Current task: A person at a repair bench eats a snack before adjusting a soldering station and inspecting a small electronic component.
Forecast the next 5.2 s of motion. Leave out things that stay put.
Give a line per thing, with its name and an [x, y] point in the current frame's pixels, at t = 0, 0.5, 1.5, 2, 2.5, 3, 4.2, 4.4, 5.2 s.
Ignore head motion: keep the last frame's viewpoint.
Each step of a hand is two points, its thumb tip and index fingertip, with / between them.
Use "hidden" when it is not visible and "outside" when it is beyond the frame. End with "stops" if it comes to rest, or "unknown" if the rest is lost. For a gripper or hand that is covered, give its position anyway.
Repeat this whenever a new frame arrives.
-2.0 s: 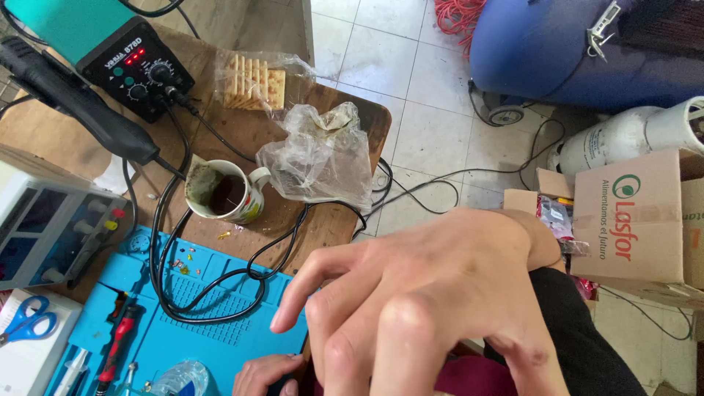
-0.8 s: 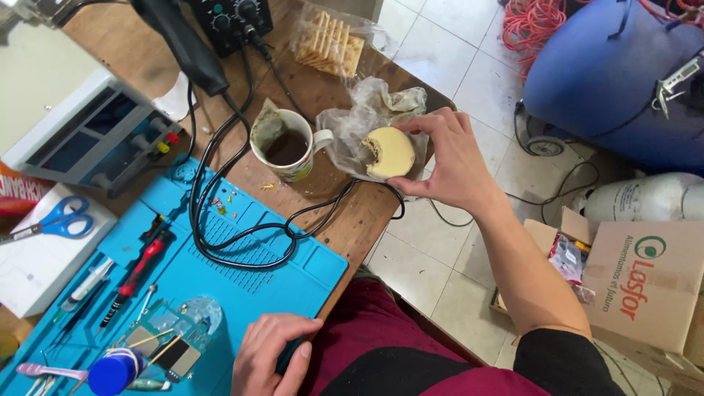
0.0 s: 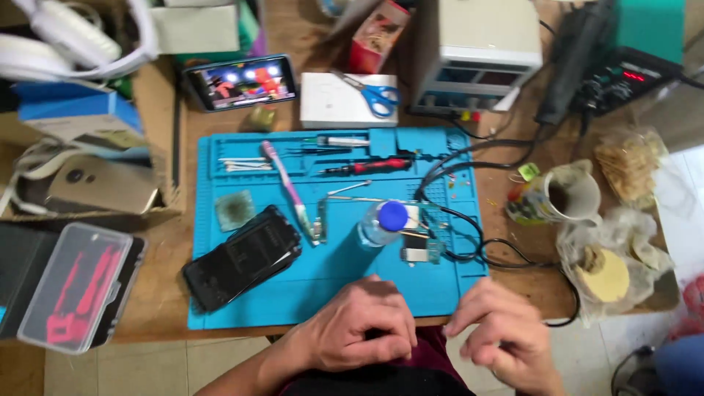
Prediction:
left hand: [411, 343]/[408, 354] [347, 363]/[350, 382] outside [387, 383]/[428, 363] outside [304, 388]/outside outside/[410, 374] outside/[410, 377] outside/[405, 373]
right hand: [479, 356]/[465, 356] outside/[363, 389] [480, 385]/[458, 350] [573, 322]/[521, 339] outside outside/[447, 369] [394, 380]/[345, 323] [380, 387]/[334, 326] [396, 388]/[363, 370]

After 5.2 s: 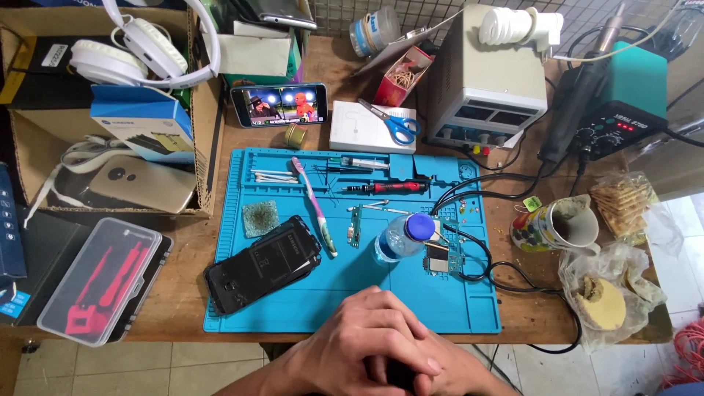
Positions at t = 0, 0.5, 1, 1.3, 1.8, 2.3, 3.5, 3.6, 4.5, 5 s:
left hand: [416, 393]/[431, 368] [419, 393]/[435, 381] outside outside outside outside [331, 258]/[344, 196] [299, 182]/[285, 128] [300, 138]/[250, 97] [334, 187]/[337, 172]
right hand: [419, 386]/[378, 378] [425, 394]/[386, 380] outside outside outside/[455, 395] [493, 360]/[427, 362] [393, 347]/[391, 342] [391, 346]/[390, 342] [395, 340]/[391, 337] [395, 337]/[391, 333]

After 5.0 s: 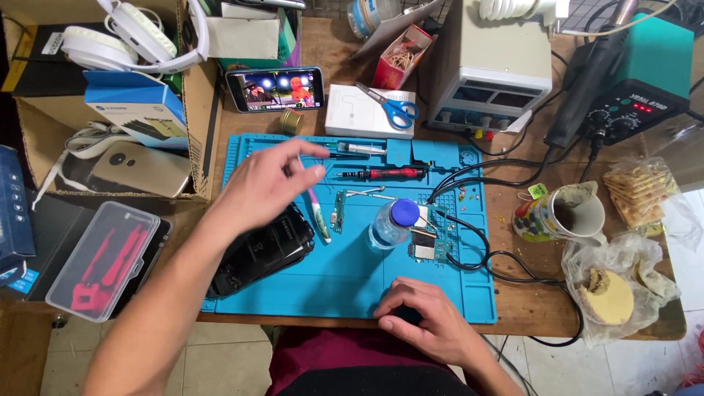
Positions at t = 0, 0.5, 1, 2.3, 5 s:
left hand: [321, 170]/[327, 156] [322, 395]/[345, 393] outside/[383, 389] [418, 378]/[424, 377] [413, 349]/[423, 351]
right hand: [379, 322]/[376, 318] [445, 388]/[426, 380] [412, 379]/[399, 355] [662, 189]/[690, 173] unknown

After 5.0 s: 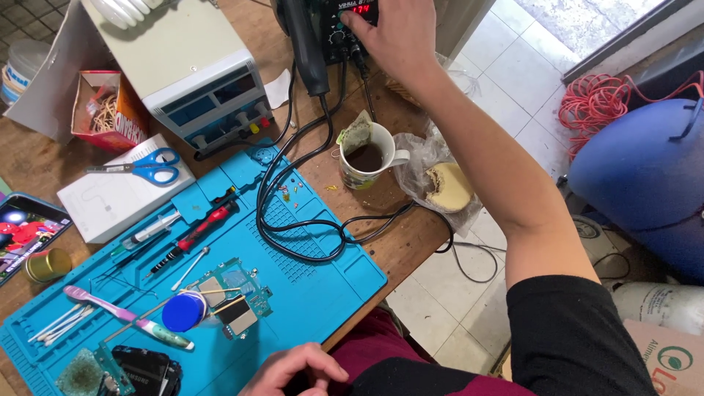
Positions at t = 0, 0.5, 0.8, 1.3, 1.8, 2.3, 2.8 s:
left hand: [328, 384]/[341, 372] [328, 382]/[340, 369] [327, 383]/[341, 370] outside/[329, 383] outside/[323, 393] outside/[324, 392] outside

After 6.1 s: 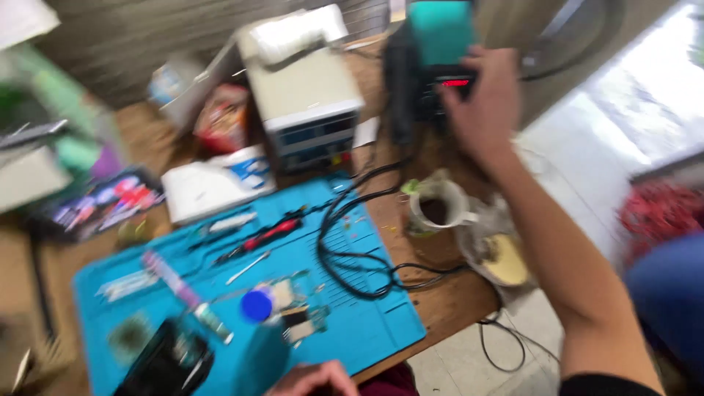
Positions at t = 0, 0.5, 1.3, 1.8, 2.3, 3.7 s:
right hand: [443, 88]/[465, 63] [450, 87]/[472, 67] [446, 91]/[478, 71] [445, 90]/[470, 65] [445, 93]/[466, 67] outside

